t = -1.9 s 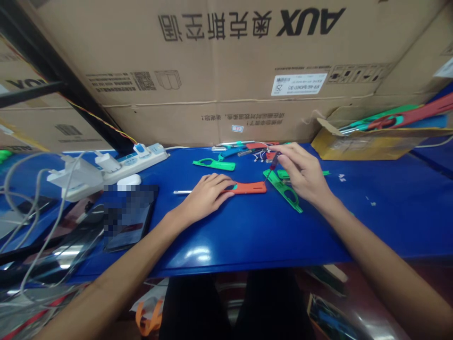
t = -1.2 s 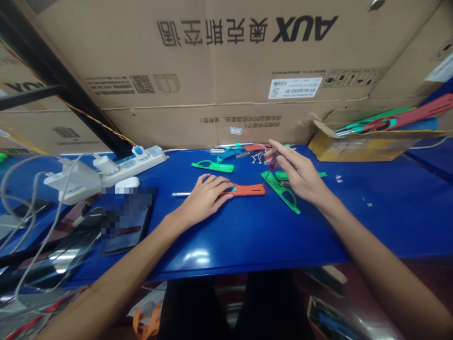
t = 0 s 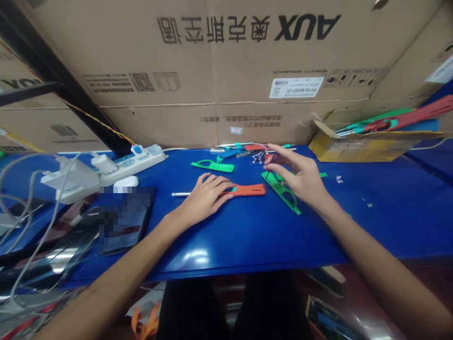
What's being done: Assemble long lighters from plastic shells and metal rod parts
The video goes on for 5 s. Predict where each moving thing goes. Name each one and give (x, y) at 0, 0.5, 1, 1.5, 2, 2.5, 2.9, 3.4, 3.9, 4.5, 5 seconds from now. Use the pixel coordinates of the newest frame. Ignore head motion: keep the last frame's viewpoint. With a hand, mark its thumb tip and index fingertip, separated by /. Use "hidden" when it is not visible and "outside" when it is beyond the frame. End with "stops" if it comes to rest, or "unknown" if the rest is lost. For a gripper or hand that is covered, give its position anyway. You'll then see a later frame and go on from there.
small screwdriver with clear handle: (270, 167) (270, 167) (269, 167) (270, 167) (270, 168) (270, 168) (273, 169) (271, 170) (272, 172) (280, 164) (253, 198)
right hand: (271, 166)/(264, 147) (273, 165)/(265, 151) (274, 165)/(263, 150) (276, 163)/(262, 150) (275, 165)/(264, 153) (274, 165)/(263, 155) (276, 161)/(268, 154) (274, 166)/(262, 158) (268, 169)/(263, 166) (270, 159)/(284, 171) (259, 191)/(263, 192)

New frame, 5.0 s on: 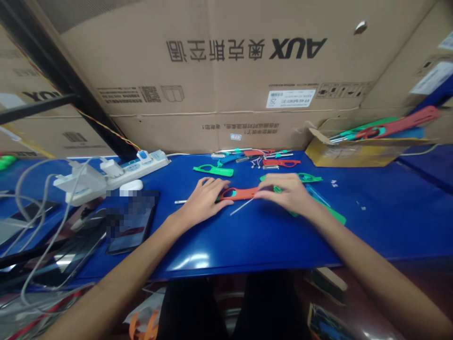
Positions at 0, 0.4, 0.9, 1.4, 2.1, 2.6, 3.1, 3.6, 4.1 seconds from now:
orange long lighter: (232, 195) (228, 184) (246, 165) (248, 168) (249, 160) (249, 160) (246, 173) (246, 170) (246, 167)
small screwdriver with clear handle: (251, 200) (236, 207) (240, 209) stops
left hand: (234, 201)/(231, 187) (228, 191)/(225, 182) (231, 193)/(237, 183) (234, 203)/(240, 203) stops
right hand: (257, 193)/(260, 194) (239, 206)/(239, 192) (250, 170)/(253, 168) (256, 172)/(256, 164) (254, 167)/(252, 163) (248, 166)/(253, 173) (250, 176)/(252, 174) (250, 173)/(254, 170) (253, 174)/(254, 170)

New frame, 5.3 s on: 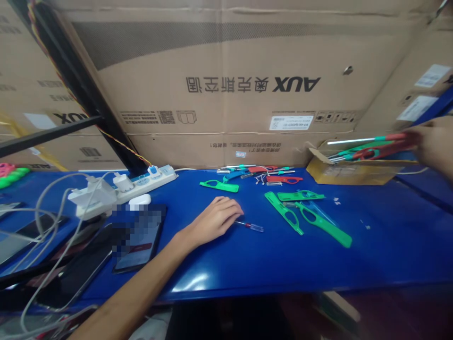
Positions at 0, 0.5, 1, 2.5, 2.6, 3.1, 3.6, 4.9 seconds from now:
green lighter shell half: (285, 212) (285, 212) (285, 212) (256, 199) stops
metal lighter rod with wires: hidden hidden hidden hidden hidden (232, 168) (257, 178) (226, 173)
left hand: (240, 216)/(245, 218) (236, 211)/(240, 213) (225, 198)/(230, 198) (247, 208)/(244, 207) (239, 197)/(237, 196) (245, 178)/(247, 173) (258, 178)/(257, 179) (237, 184)/(236, 191)

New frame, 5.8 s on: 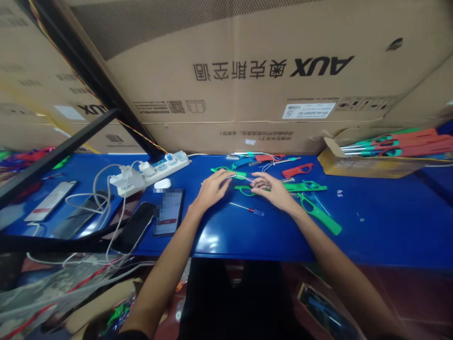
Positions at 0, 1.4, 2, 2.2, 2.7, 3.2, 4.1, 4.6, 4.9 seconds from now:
metal lighter rod with wires: (228, 178) (221, 188) (221, 188) (221, 188) (221, 187) (221, 189) (220, 192) stops
left hand: (231, 180)/(238, 174) (238, 188)/(239, 187) (237, 188)/(238, 188) (239, 188)/(240, 188) (237, 188)/(238, 188) (238, 188)/(239, 186) (250, 192)/(250, 191) (252, 192)/(253, 194) (252, 192)/(252, 195)
right hand: (252, 189)/(251, 176) (256, 191)/(254, 194) (257, 191)/(255, 193) (258, 191)/(256, 194) (257, 190)/(253, 193) (260, 197)/(252, 193) (264, 191)/(255, 189) stops

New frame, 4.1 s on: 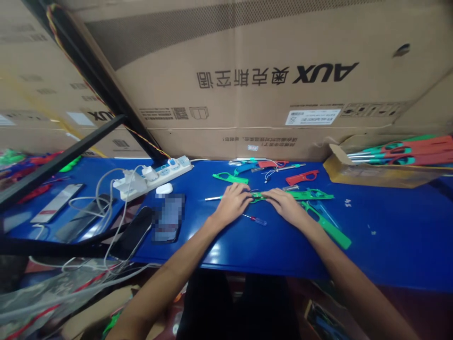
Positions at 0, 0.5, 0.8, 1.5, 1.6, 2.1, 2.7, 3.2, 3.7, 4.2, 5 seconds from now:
left hand: (252, 199)/(252, 198) (254, 199)/(255, 201) (254, 199)/(254, 202) (244, 194)/(245, 193) (244, 195)/(244, 194) (244, 195)/(245, 197) (248, 202)/(245, 198) (248, 203)/(247, 197) (248, 203)/(248, 199) (251, 201)/(248, 199) (253, 197)/(247, 201)
right hand: (266, 198)/(257, 196) (265, 199)/(255, 194) (264, 198)/(255, 195) (259, 204)/(256, 200) (260, 204)/(257, 199) (255, 205)/(254, 198) (254, 194)/(254, 196) (250, 186)/(249, 187) (260, 212)/(256, 203) (260, 211)/(254, 201) (260, 210)/(255, 200)

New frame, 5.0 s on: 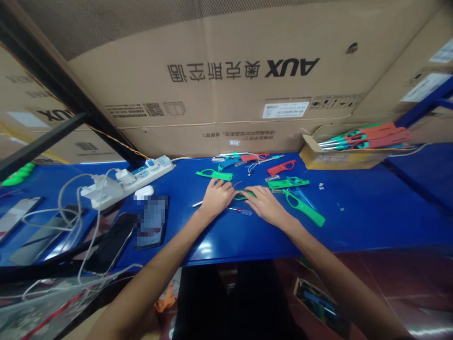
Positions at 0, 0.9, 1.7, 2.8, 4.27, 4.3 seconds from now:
left hand: (238, 191)/(233, 195) (237, 191)/(233, 194) (227, 196)/(228, 194) stops

